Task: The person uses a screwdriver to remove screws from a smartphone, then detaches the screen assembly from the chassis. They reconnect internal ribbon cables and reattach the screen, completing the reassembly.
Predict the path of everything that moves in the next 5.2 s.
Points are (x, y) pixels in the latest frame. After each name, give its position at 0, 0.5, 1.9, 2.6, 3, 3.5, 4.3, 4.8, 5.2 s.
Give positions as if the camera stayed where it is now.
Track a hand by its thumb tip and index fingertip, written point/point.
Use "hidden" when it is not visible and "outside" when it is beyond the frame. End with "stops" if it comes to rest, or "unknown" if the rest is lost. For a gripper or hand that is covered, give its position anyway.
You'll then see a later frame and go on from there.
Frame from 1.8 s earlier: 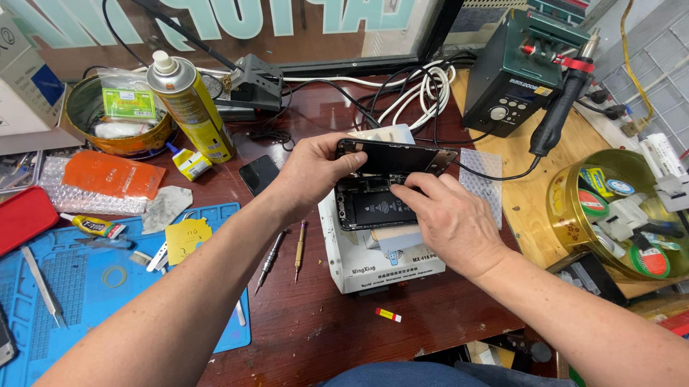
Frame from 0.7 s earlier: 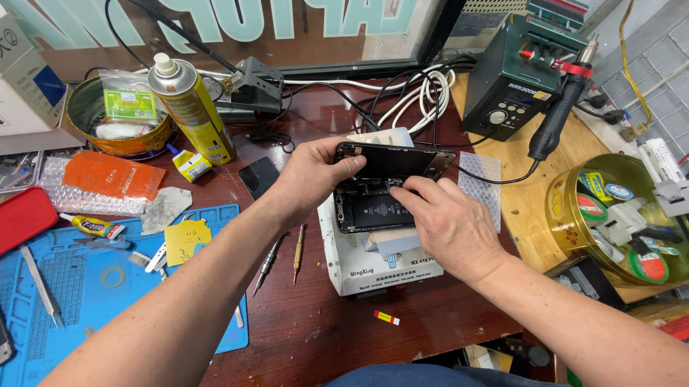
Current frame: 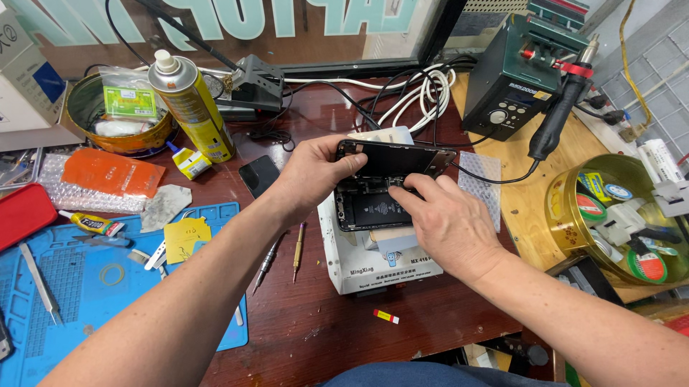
right hand: (419, 210)/(394, 188) (401, 210)/(400, 209) (407, 207)/(392, 191) (408, 203)/(392, 193) (415, 206)/(392, 190) (417, 205)/(394, 190) (422, 203)/(396, 190) (418, 203)/(396, 192) (415, 204)/(395, 194)

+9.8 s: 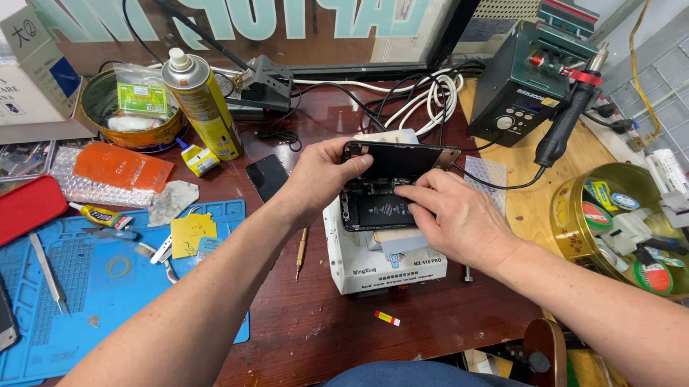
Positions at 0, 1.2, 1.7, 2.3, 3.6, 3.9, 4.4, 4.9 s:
black smartphone screen assembly with ribbon cables: (401, 160) (404, 139) (434, 97) (424, 107) (420, 107) (425, 113) (419, 126) (397, 146)
left hand: (370, 160)/(379, 154) (370, 145)/(373, 142) (394, 111)/(399, 114) (393, 124)/(400, 120) (385, 120)/(392, 122) (388, 124)/(395, 126) (381, 123)/(388, 128) (364, 152)/(370, 148)
right hand: (413, 208)/(399, 190) (444, 169)/(450, 165) (486, 132)/(477, 139) (474, 142)/(480, 132) (475, 135)/(475, 136) (472, 131)/(471, 125) (467, 141)/(462, 125) (447, 162)/(444, 158)

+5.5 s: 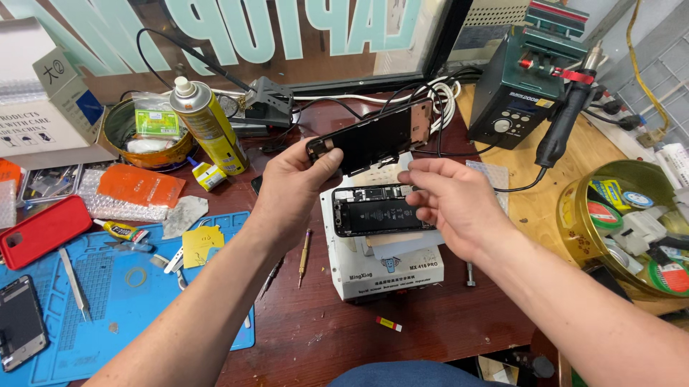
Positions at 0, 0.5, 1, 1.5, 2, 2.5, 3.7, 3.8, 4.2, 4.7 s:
black smartphone screen assembly with ribbon cables: (372, 139) (391, 139) (393, 141) (379, 164) (389, 164) stops
left hand: (340, 154)/(344, 153) (354, 154)/(359, 150) (355, 157)/(362, 151) (352, 174)/(359, 163) (361, 169)/(369, 160) stops
right hand: (417, 173)/(411, 168) (423, 164)/(423, 161) (420, 166)/(419, 162) (414, 190)/(416, 182) (414, 197)/(404, 187) (413, 209)/(391, 195) (397, 208)/(385, 196) (393, 209)/(384, 196) (392, 206)/(386, 196) (407, 203)/(392, 193)

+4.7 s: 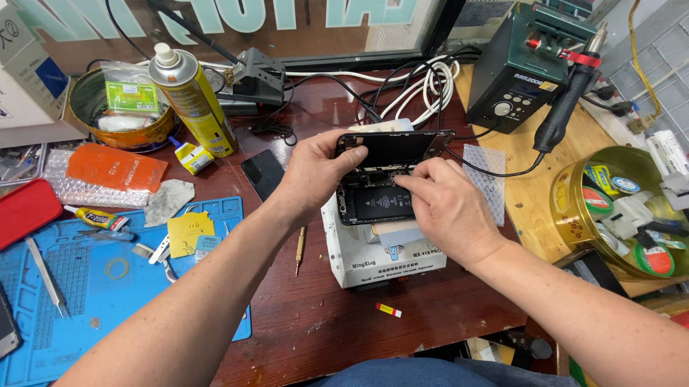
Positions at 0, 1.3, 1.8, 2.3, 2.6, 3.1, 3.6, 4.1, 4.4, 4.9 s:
right hand: (415, 192)/(399, 180) (401, 199)/(393, 184) (403, 197)/(399, 177) stops

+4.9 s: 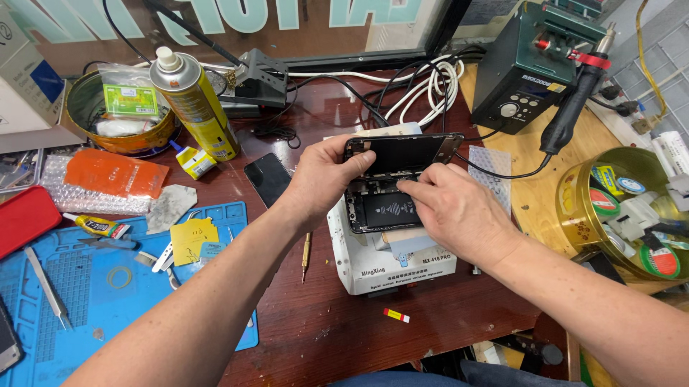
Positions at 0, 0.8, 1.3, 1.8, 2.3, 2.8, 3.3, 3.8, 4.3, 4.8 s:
black smartphone screen assembly with ribbon cables: (404, 154) (401, 154) (400, 150) (398, 148) (398, 148) (399, 149) (402, 149) (399, 148) (399, 138) (407, 151)
left hand: (373, 155)/(380, 151) (368, 157)/(372, 156) (368, 153)/(374, 154) (367, 152)/(373, 149) (369, 151)/(375, 152) (369, 152)/(375, 152) (372, 153)/(378, 152) (368, 148)/(373, 148) (366, 141)/(369, 145) (374, 150)/(379, 150)
right hand: (420, 204)/(403, 185) (421, 206)/(407, 191) (420, 205)/(406, 188) (415, 204)/(400, 184) (415, 203)/(402, 185) (416, 202)/(403, 185) (411, 198)/(403, 186) (421, 195)/(413, 180) (460, 181)/(453, 169) (440, 194)/(430, 181)

